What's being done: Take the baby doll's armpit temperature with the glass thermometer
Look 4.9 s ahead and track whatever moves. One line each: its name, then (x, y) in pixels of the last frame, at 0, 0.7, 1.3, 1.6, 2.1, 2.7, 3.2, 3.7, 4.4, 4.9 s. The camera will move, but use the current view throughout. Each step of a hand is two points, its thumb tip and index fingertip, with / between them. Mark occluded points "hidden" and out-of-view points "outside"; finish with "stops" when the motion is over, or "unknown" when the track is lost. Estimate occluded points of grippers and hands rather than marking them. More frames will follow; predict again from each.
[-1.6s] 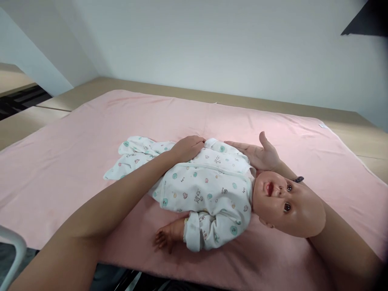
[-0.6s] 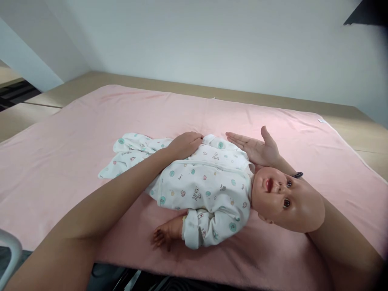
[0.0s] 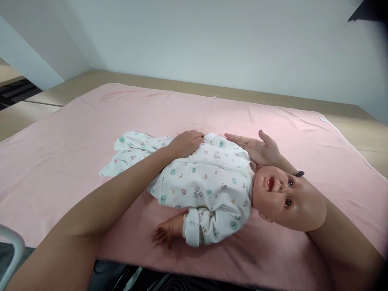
right hand: (261, 128)/(235, 137) (258, 135)/(234, 138) (256, 139)/(227, 143) (257, 136)/(232, 138) (258, 137)/(231, 142) (256, 142)/(227, 140) (256, 136)/(233, 138) (256, 133)/(235, 137) (260, 128)/(234, 135) (261, 125)/(237, 133)

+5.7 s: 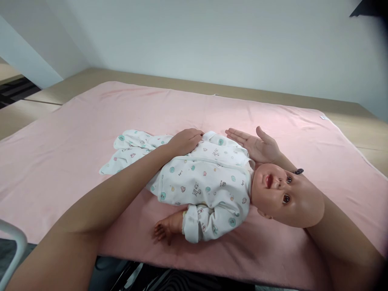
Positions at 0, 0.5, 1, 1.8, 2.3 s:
right hand: (260, 123)/(236, 131) (261, 125)/(235, 133) (256, 132)/(231, 134) (247, 147)/(228, 134) unknown

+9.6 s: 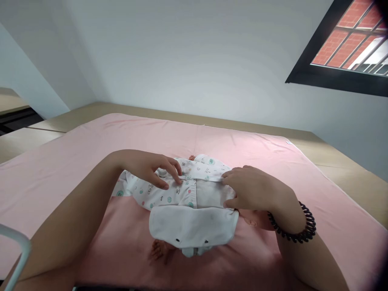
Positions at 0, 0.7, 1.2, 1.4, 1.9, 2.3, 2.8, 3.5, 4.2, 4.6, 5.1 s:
glass thermometer with blue end: hidden hidden hidden hidden hidden hidden hidden hidden (225, 157) (236, 112) (251, 114)
left hand: (168, 188)/(180, 187) (182, 160)/(193, 147) (183, 160)/(185, 152) (187, 163)/(190, 159) (190, 166)/(191, 165) (190, 167)/(191, 165) (189, 167)/(191, 165) (189, 167)/(191, 166) (194, 163)/(194, 157) (220, 116)/(217, 110) (207, 122)/(222, 101)
right hand: (228, 201)/(237, 199) (231, 182)/(229, 165) (247, 178)/(237, 160) (246, 181)/(231, 171) (243, 175)/(226, 167) (240, 173)/(228, 172) (239, 173)/(226, 172) (238, 175)/(224, 173) (243, 154)/(241, 152) (290, 119)/(286, 114) unknown

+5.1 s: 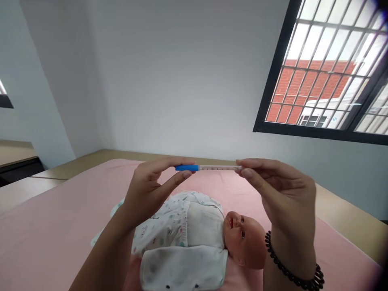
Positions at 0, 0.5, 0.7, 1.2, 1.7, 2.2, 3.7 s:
glass thermometer with blue end: (209, 168) (206, 165) (206, 168) (207, 173) (202, 164) (206, 166) (226, 199)
left hand: (188, 173)/(193, 165) (178, 166)/(179, 160) (176, 167)/(179, 169) (175, 166)/(174, 187) (178, 163)/(183, 162) (181, 165)/(183, 173) (185, 196)/(189, 192)
right hand: (241, 172)/(244, 164) (240, 170)/(242, 163) (241, 171)/(241, 168) (241, 168)/(239, 187) (232, 170)/(232, 172) (232, 165)/(232, 172) (240, 197)/(237, 191)

